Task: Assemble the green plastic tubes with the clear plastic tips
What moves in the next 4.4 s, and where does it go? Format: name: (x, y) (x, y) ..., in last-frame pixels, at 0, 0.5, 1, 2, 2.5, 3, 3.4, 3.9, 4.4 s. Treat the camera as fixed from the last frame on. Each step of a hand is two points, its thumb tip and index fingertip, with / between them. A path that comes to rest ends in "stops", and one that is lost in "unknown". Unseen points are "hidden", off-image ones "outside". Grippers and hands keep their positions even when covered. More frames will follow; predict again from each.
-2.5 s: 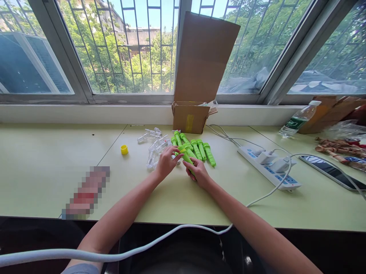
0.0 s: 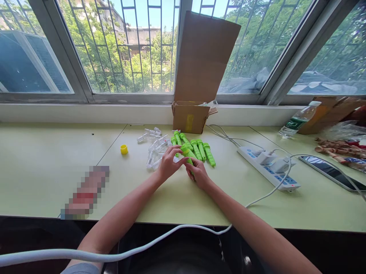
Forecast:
left hand: (187, 160)/(183, 155) (186, 160)/(182, 154) (169, 146)/(168, 147) (177, 150)/(176, 151) (178, 152)/(178, 152) (178, 151)/(178, 153) (178, 152)/(178, 153) (179, 151)/(178, 154) (175, 151)/(174, 148)

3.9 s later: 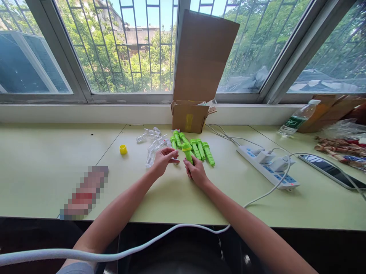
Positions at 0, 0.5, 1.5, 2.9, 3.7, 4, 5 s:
green plastic tube: (189, 155) (188, 155) (192, 143) (185, 149) (185, 151) (183, 152) (179, 155)
white cylindrical insert with red tip: (175, 160) (175, 160) (175, 160) (175, 152) (169, 150) (169, 150) (169, 153)
left hand: (177, 151)/(177, 153) (174, 150)/(173, 148) (177, 168)/(180, 158) (175, 156)/(176, 152) (165, 147)/(168, 150) (165, 148)/(166, 150) (166, 151)/(168, 149)
right hand: (183, 160)/(186, 163) (183, 160)/(186, 163) (185, 148)/(189, 152) (183, 152)/(185, 154) (187, 152)/(187, 152) (186, 153)/(186, 153) (184, 157)/(184, 157)

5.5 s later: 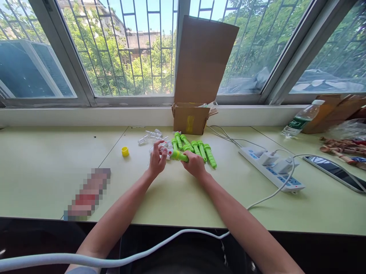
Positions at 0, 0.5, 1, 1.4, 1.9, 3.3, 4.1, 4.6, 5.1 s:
white cylindrical insert with red tip: (170, 153) (177, 147) (178, 147) (178, 147) (175, 148) hidden hidden hidden hidden
clear plastic tip: hidden hidden hidden (163, 150) (146, 147) (157, 150) stops
clear plastic tip: hidden hidden (140, 159) (131, 159) (121, 160) (111, 165) stops
left hand: (167, 150)/(165, 143) (168, 156)/(163, 153) (165, 163)/(165, 159) (169, 151)/(165, 150) (151, 140)/(152, 145) (162, 145)/(159, 149) (161, 145)/(157, 146) stops

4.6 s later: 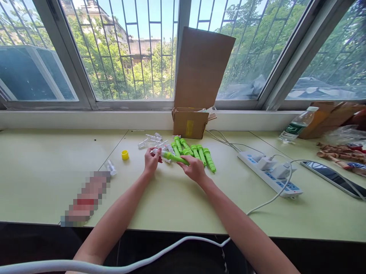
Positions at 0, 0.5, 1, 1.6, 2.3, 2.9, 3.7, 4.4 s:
right hand: (178, 163)/(179, 158) (178, 163)/(179, 159) (175, 165)/(176, 162) (175, 163)/(175, 165) (177, 164)/(176, 158) (172, 167)/(172, 165) (175, 164)/(175, 160) (171, 167)/(171, 166)

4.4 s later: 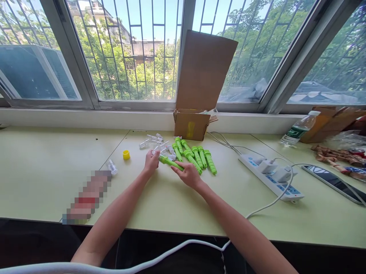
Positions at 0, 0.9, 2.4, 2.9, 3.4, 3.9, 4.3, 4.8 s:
clear plastic tip: (155, 155) (156, 153) (154, 152) (153, 154) (153, 153) (152, 152) (155, 152) (160, 144)
left hand: (161, 150)/(156, 155) (163, 149)/(159, 153) (160, 148)/(158, 152) (159, 151)/(155, 154) (159, 151)/(154, 153) (159, 150)/(154, 153) (160, 148)/(157, 150) (175, 157)/(169, 154)
right hand: (172, 168)/(172, 167) (177, 165)/(176, 158) (173, 167)/(174, 162) (171, 169)/(173, 161) (169, 168)/(166, 165) (170, 168)/(166, 168) (172, 169)/(170, 165) (175, 168)/(173, 156)

